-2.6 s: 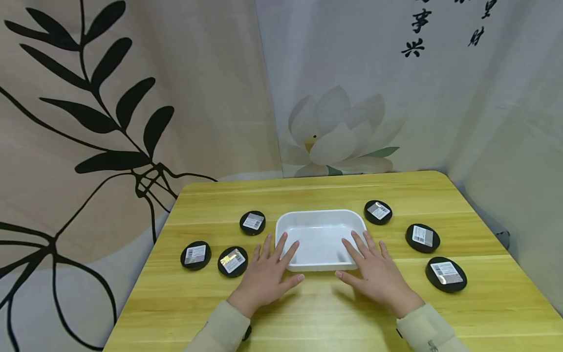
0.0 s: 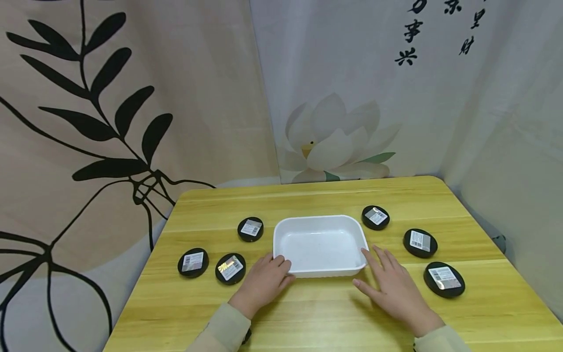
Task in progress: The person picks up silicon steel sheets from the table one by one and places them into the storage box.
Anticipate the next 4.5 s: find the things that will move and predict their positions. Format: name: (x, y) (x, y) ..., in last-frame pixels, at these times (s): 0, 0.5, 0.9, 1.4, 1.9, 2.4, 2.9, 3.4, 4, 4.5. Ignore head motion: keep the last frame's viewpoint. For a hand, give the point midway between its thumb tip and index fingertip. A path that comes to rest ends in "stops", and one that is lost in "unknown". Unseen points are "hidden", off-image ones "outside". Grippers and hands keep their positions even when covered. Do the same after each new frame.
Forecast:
right hand: (353, 264) (362, 263) (368, 264) (374, 268) (381, 268) (386, 268) (392, 267) (400, 267) (408, 269) (414, 269)

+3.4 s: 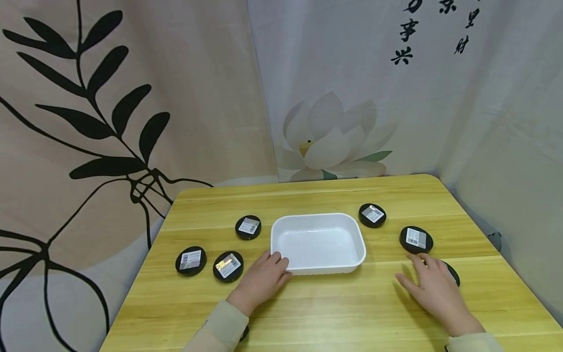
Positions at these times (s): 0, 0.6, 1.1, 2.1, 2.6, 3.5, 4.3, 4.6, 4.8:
round black disc with barcode label: (453, 275) (453, 275) (453, 275) (453, 275) (453, 275) (440, 282) stops
right hand: (396, 264) (404, 266) (410, 266) (417, 267) (422, 266) (430, 271) (432, 277) stops

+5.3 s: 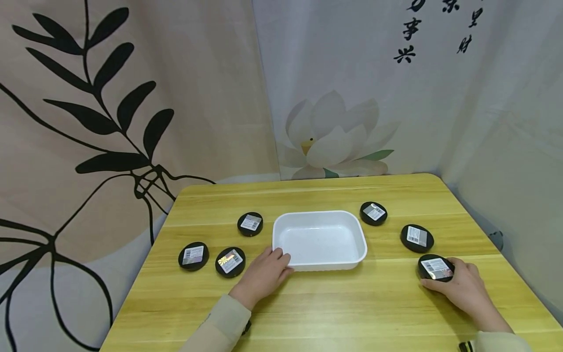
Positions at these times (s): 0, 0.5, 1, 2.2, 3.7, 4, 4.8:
round black disc with barcode label: (436, 268) (434, 263) (425, 257) (407, 247) (392, 237) (384, 235) (371, 230)
right hand: (432, 269) (429, 260) (419, 256) (398, 248) (385, 237) (378, 236) (364, 229)

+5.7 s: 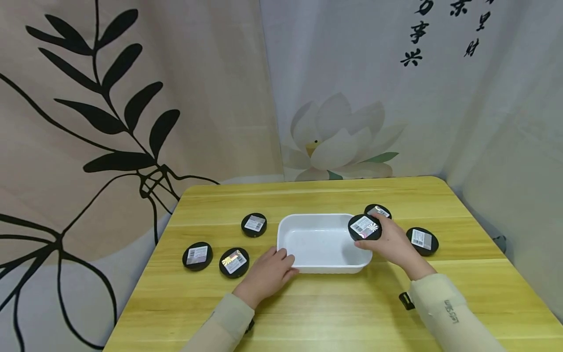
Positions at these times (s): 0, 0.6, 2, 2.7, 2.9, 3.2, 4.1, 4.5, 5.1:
round black disc with barcode label: (364, 228) (360, 225) (346, 218) (337, 214) (335, 213) (333, 213) (328, 214) (323, 212) (319, 215)
right hand: (357, 226) (354, 224) (340, 218) (331, 214) (329, 213) (327, 213) (322, 213) (317, 213) (313, 214)

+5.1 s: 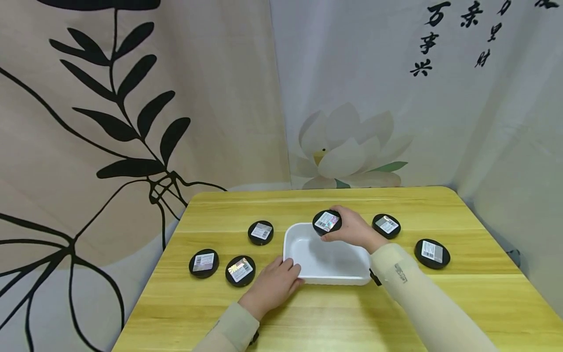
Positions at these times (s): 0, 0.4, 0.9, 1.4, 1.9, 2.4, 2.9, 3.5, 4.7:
round black disc with barcode label: (326, 223) (322, 223) (315, 228) (311, 229) (310, 232) (309, 237) (310, 242) (308, 244) (304, 247)
right hand: (321, 223) (315, 224) (308, 229) (304, 230) (302, 234) (303, 239) (303, 244) (300, 246) (297, 249)

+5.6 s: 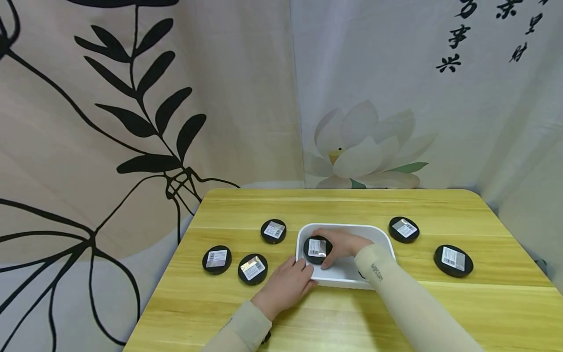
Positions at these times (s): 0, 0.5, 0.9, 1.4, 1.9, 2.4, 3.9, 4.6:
right hand: (310, 252) (311, 253) (313, 250) (318, 245) (324, 244) (329, 239) (346, 245) (355, 248)

